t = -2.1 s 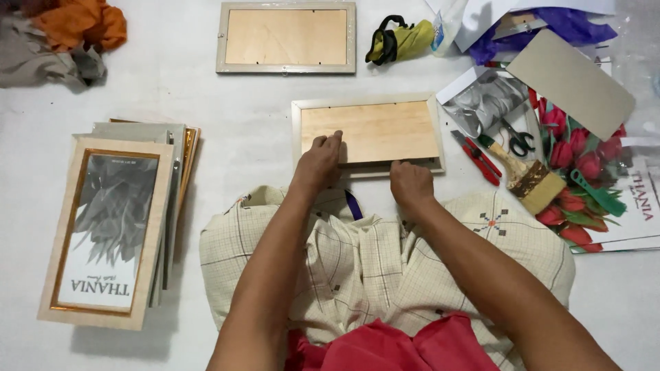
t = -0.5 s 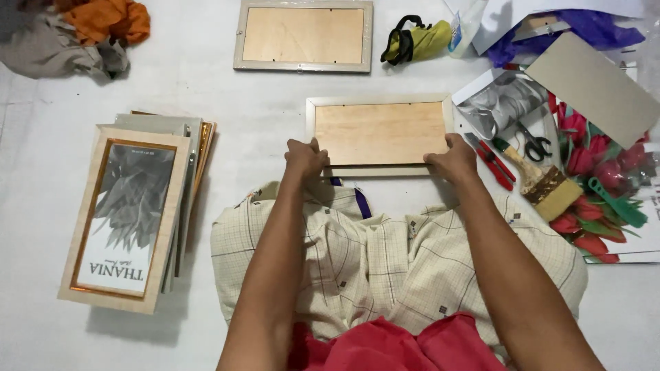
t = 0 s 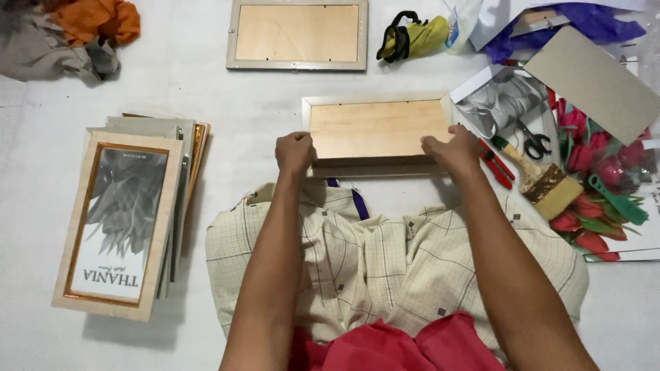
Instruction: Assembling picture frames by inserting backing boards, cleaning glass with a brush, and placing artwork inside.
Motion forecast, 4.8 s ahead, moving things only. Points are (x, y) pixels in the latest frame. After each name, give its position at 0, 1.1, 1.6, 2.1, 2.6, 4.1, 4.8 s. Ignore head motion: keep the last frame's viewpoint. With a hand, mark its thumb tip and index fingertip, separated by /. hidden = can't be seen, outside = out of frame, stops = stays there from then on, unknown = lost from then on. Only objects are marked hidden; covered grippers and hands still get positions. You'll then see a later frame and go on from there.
plywood backing board: (378, 130) (379, 128) (380, 131) (380, 127) (380, 110) (371, 95) (382, 127)
left hand: (308, 142)/(310, 136) (307, 133)/(300, 138) (298, 130)/(288, 129) (341, 161)/(339, 131) (332, 128)/(325, 116) (312, 106)/(308, 94) (298, 97)/(297, 98)
right hand: (425, 143)/(448, 132) (429, 139)/(450, 128) (426, 146)/(446, 129) (417, 151)/(448, 123) (433, 128)/(430, 115) (425, 99)/(429, 95) (440, 86)/(461, 58)

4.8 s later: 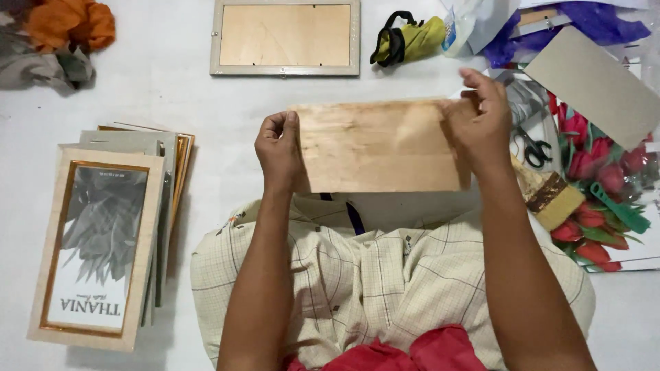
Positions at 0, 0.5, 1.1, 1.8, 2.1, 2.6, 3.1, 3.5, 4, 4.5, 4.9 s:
plywood backing board: (378, 146) (377, 107) (389, 88) (378, 134) (375, 143) (376, 148) (376, 149) (377, 149) (368, 150) (366, 148) (362, 151)
left hand: (288, 115)/(288, 115) (291, 121)/(289, 108) (291, 136)/(299, 116) (305, 146)/(307, 144) (307, 152)/(304, 153) (305, 158)/(311, 166) (319, 167)/(304, 165) (319, 162)/(309, 160) (317, 160)/(302, 156) (318, 163)/(299, 157) (391, 180)/(361, 159)
right hand: (440, 104)/(463, 74) (458, 112)/(468, 99) (475, 108)/(488, 85) (452, 148)/(451, 136) (447, 156)/(445, 140) (445, 159)/(444, 150) (444, 146)/(441, 159) (441, 163)/(445, 156) (436, 158)/(438, 153) (432, 157)/(434, 149) (428, 161)/(430, 145)

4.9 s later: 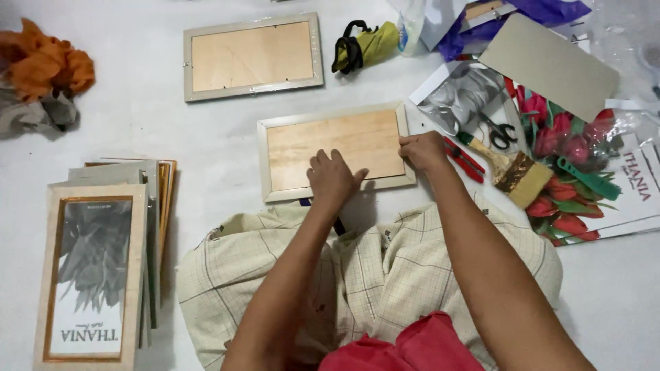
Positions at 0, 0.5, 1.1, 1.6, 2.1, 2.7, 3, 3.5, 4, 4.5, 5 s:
plywood backing board: (335, 149) (338, 152) (325, 156) stops
left hand: (364, 173)/(333, 158) (411, 167)/(347, 144) (401, 161)/(343, 140) (405, 161)/(349, 135) (408, 162)/(348, 135) (406, 162)/(348, 135) (404, 163)/(348, 134) (406, 172)/(354, 134) (407, 168)/(366, 130) (385, 175)/(376, 131) (362, 185)/(371, 144)
right hand: (402, 151)/(403, 136) (403, 148)/(393, 146) (394, 143)/(395, 140) stops

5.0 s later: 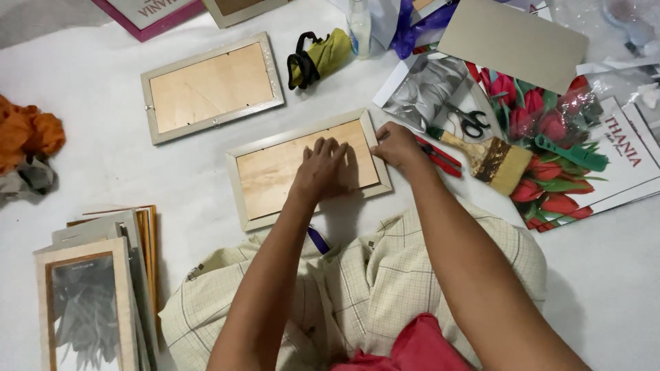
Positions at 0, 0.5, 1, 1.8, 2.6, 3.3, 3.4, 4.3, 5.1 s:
plywood backing board: (305, 170) (305, 168) (307, 168) (307, 168) (312, 168) (309, 160) (310, 160) (323, 159) (324, 156)
beige picture frame: (307, 171) (309, 171) (310, 170) (309, 168) (313, 169) (312, 160) (313, 160) (324, 160) (327, 157)
left hand: (345, 190)/(346, 147) (347, 191)/(352, 153) (349, 189)/(353, 154) (353, 192)/(351, 146) (281, 180)/(266, 161) (274, 197)/(245, 196) (276, 199)/(244, 197) (282, 204)/(274, 207) (271, 200)/(278, 201)
right hand: (372, 153)/(377, 141) (366, 154)/(379, 140) (368, 149)/(379, 141) (373, 154)/(380, 138) (356, 176)/(382, 127) (363, 181)/(365, 168) (362, 182)/(365, 168) (381, 175)/(377, 164) (379, 171)/(375, 158)

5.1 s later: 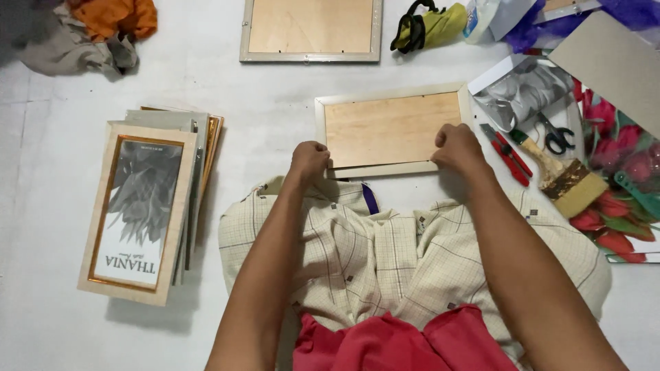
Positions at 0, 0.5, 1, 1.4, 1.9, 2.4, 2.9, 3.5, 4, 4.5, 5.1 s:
left hand: (326, 156)/(331, 160) (314, 146)/(317, 146) (322, 143)/(320, 140) (329, 139)/(321, 141) (329, 138)/(323, 139) (329, 138)/(323, 139) (333, 139)/(323, 138) (350, 157)/(317, 124) (341, 149)/(316, 128) (343, 145)/(328, 131) (339, 143)/(332, 139)
right hand: (440, 160)/(440, 147) (380, 164)/(399, 147) (329, 165)/(358, 134) (326, 166)/(354, 138) (328, 165)/(355, 136) (324, 166)/(353, 139) (336, 161)/(353, 146) (472, 145)/(470, 135) (461, 149)/(471, 120) (455, 150)/(466, 126) (452, 151)/(464, 121)

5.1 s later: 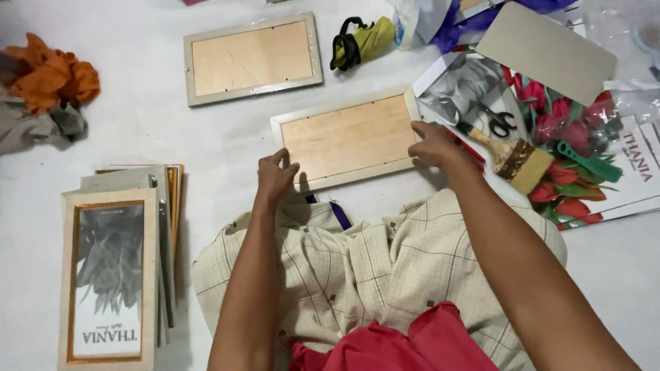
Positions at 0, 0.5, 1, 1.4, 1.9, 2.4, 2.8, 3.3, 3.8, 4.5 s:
beige picture frame: (350, 139) (352, 141) (353, 142) (353, 137) (367, 127) (348, 141) (352, 144) (361, 142) stops
wide wooden paintbrush: (515, 161) (515, 161) (515, 161) (515, 161) (515, 161) (515, 161) (515, 161) (515, 161) (515, 161) (498, 165)
left hand: (298, 167)/(291, 163) (296, 167)/(278, 163) (296, 166)/(279, 163) (294, 161)/(288, 146) (294, 149)/(273, 140) (290, 174)/(281, 156) (300, 176)/(291, 170) (303, 167)/(262, 149) (311, 174)/(262, 148) (312, 175)/(263, 148)
right hand: (405, 157)/(411, 127) (460, 158)/(474, 146) (448, 142)/(460, 140) (408, 140)/(431, 141) (423, 105)/(451, 80) (407, 139)/(426, 124) (412, 145)/(423, 131) (482, 150)/(488, 143) (504, 131)/(521, 129) (485, 162)/(502, 164)

